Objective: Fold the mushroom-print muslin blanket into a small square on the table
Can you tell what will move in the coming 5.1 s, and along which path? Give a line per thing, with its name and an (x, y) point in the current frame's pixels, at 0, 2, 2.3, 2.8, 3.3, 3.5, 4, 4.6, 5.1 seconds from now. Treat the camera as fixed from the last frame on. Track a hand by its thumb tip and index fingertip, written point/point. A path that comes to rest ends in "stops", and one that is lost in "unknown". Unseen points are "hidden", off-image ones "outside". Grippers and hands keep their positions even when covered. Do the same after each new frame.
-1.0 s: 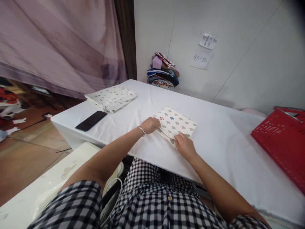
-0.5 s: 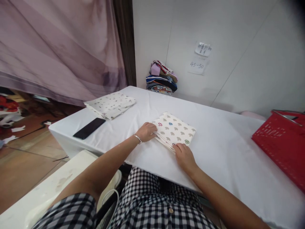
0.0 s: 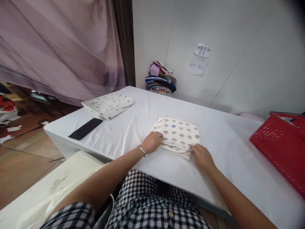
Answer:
folded mushroom-print muslin blanket: (177, 134) (165, 130) (166, 131) (165, 128) (167, 127) stops
left hand: (162, 143)/(166, 140) (148, 120)/(144, 117) (153, 122)/(151, 118) (169, 143)/(171, 140) (166, 143)/(172, 137) (167, 143)/(173, 141) (169, 149)/(173, 145) (166, 147)/(168, 142) (165, 151)/(167, 149)
right hand: (194, 152)/(191, 150) (192, 133)/(193, 125) (190, 133)/(189, 127) (188, 134)/(186, 128) (191, 134)/(188, 131) (185, 138)/(183, 134) (182, 140)/(179, 138) (174, 145)/(171, 142) (174, 144)/(170, 142)

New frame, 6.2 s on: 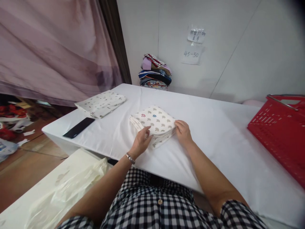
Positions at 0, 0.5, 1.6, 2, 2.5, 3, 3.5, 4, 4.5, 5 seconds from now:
left hand: (151, 136)/(152, 131) (151, 136)/(153, 133) (149, 133)/(151, 131) (150, 134)/(151, 131) (150, 134)/(151, 131) (150, 136)/(151, 132) (151, 143)/(155, 140) (150, 143)/(154, 139) (149, 142)/(153, 139) (150, 145)/(154, 142)
right hand: (177, 129)/(172, 124) (177, 129)/(174, 123) (173, 132)/(170, 131) (167, 136)/(165, 135) (167, 134)/(165, 134) (167, 135)/(165, 136) (161, 138)/(161, 139) (159, 140)/(158, 142) (156, 142)/(156, 143) (157, 144)/(157, 145)

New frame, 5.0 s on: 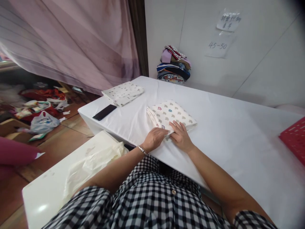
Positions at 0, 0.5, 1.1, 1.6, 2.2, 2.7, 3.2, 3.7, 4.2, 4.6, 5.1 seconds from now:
folded mushroom-print muslin blanket: (171, 116) (170, 117) (172, 117) (172, 117) (171, 118) (172, 114) (171, 114) (167, 113) stops
left hand: (165, 136)/(169, 133) (163, 134)/(163, 132) (156, 116)/(152, 116) (156, 113)/(152, 109) (154, 117)/(149, 116) (157, 110)/(153, 108) (159, 115)/(157, 112) (151, 115)/(150, 117) (153, 117)/(150, 120) (152, 118)/(149, 121) (153, 112)/(150, 114)
right hand: (171, 136)/(170, 137) (170, 139)/(167, 134) (167, 138)/(162, 135) (166, 138)/(162, 137) (163, 141)/(159, 138) (159, 134)/(154, 129) (186, 120)/(188, 116) (180, 126)/(179, 122) (165, 125)/(162, 122) (169, 125)/(166, 122) (180, 128)/(176, 122)

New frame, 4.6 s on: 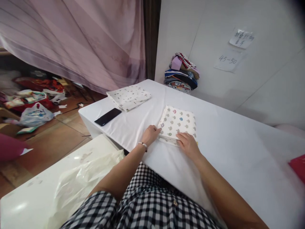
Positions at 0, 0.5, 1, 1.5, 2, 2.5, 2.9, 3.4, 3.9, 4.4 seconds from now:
left hand: (160, 129)/(157, 133) (164, 123)/(159, 125) (162, 126)/(157, 127) (163, 124)/(159, 126) (163, 122)/(162, 123) (162, 124)/(160, 125) (163, 132)/(161, 131) (176, 142)/(177, 137) (177, 141)/(179, 137) (183, 143)/(184, 142)
right hand: (179, 140)/(176, 136) (191, 144)/(186, 137) (193, 144)/(190, 137) (194, 146)/(194, 136) (193, 145)/(193, 135) (194, 146)/(192, 135) (200, 147)/(197, 136) (198, 145)/(195, 136) (197, 144)/(194, 138) (193, 142)/(191, 139)

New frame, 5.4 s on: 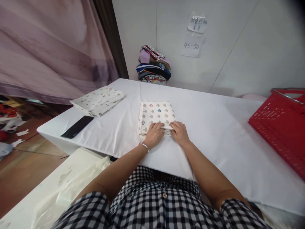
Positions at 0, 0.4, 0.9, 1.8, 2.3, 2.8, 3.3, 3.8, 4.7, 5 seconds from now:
folded mushroom-print muslin blanket: (156, 116) (156, 116) (157, 116) (157, 117) (156, 118) (156, 118) (158, 120) (169, 115) stops
left hand: (163, 132)/(165, 132) (163, 129)/(165, 130) (159, 130)/(161, 130) (157, 132)/(160, 133) (156, 136)/(158, 134) (153, 125)/(152, 119) (150, 125)/(145, 118) (146, 115)/(145, 111) (146, 113)/(148, 110) (146, 113)/(147, 112)
right hand: (173, 129)/(169, 126) (170, 129)/(169, 126) (170, 129)/(169, 126) (169, 132)/(164, 129) (165, 138)/(159, 131) (160, 134)/(159, 127) (171, 122)/(171, 114) (163, 120)/(161, 118) (163, 125)/(163, 125) (164, 125)/(164, 127)

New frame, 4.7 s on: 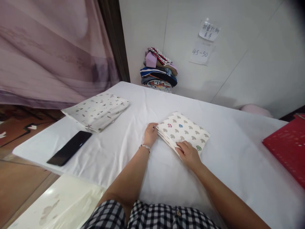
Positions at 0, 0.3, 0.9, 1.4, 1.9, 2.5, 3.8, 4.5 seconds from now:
left hand: (155, 129)/(157, 125) (156, 129)/(157, 127) (156, 129)/(156, 126) (165, 135)/(163, 139) (171, 139)/(171, 143) (171, 138)/(170, 143) (168, 140)/(168, 142) (168, 138)/(168, 141)

